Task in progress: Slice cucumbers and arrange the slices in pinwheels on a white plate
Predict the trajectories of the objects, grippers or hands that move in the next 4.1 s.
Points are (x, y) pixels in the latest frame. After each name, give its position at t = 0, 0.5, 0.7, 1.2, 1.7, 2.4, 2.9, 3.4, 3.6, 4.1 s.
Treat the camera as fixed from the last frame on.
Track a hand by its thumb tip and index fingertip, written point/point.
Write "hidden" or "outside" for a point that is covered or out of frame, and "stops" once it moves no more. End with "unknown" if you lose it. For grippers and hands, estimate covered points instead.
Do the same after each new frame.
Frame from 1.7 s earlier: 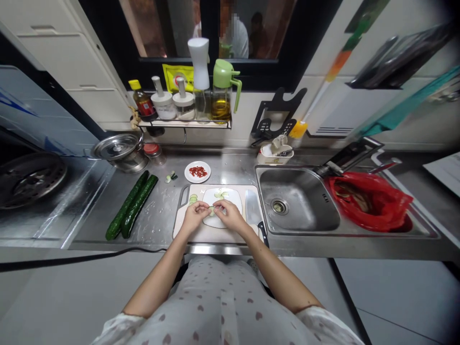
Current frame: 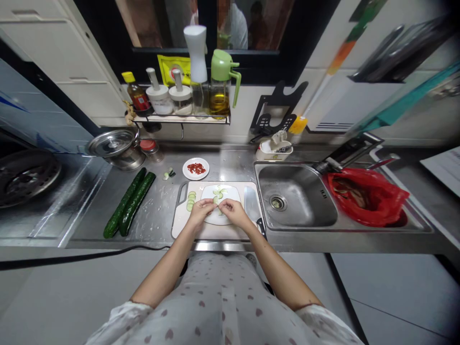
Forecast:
thin cucumber slice: (217, 204) (221, 205) (224, 206) (227, 207) (228, 206) (232, 202) stops
left hand: (218, 204)/(214, 202) (222, 205)/(218, 202) (227, 208)/(222, 204) (226, 209)/(225, 204) (226, 208)/(226, 205) (230, 204)/(231, 199) stops
right hand: (219, 205)/(219, 208) (224, 208)/(222, 210) (229, 210)/(226, 212) (232, 212)/(231, 211) (231, 215)/(231, 214) (235, 211)/(235, 211) (236, 209)/(235, 208) stops

